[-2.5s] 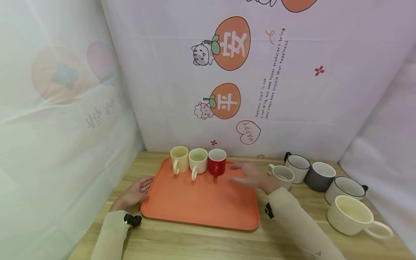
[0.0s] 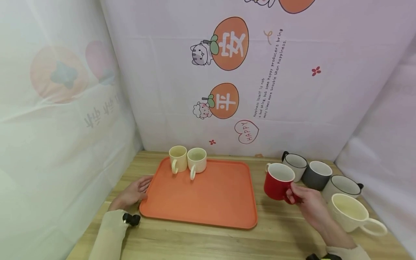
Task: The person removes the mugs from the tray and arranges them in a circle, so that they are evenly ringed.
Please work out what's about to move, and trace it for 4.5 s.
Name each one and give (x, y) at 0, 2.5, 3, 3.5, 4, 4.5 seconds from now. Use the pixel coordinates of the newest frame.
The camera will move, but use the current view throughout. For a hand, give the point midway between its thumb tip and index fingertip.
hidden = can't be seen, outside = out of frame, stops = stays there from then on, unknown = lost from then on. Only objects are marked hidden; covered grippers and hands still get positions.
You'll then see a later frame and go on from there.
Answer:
red mug: (279, 181) (324, 219) stops
right hand: (293, 188) (350, 219) (282, 193) (217, 183) (196, 175) (198, 177)

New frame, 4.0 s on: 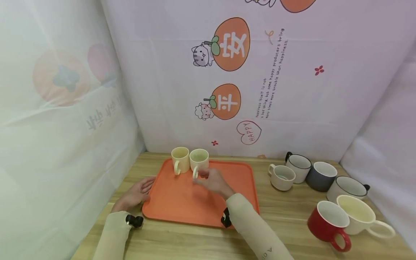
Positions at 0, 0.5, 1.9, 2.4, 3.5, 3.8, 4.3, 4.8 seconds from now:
wide cream mug: (199, 160) (199, 165) (273, 191) (296, 204) (297, 209) stops
right hand: (198, 176) (200, 178) (267, 207) (290, 219) (293, 225) (302, 225) (275, 201) (223, 179)

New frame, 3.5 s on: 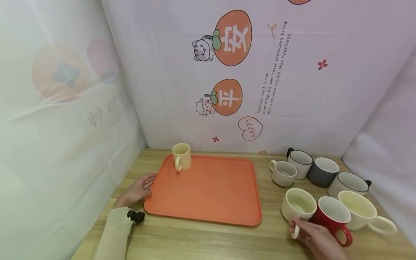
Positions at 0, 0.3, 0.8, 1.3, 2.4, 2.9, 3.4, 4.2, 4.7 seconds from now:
small pale yellow mug: (182, 156) (182, 156) (182, 156) (182, 156) (182, 156) (180, 169) (200, 172) (263, 174) (277, 180)
right hand: (294, 221) (303, 221) (277, 198) (225, 176) (178, 168) (184, 177) (201, 178) (253, 177) (264, 182)

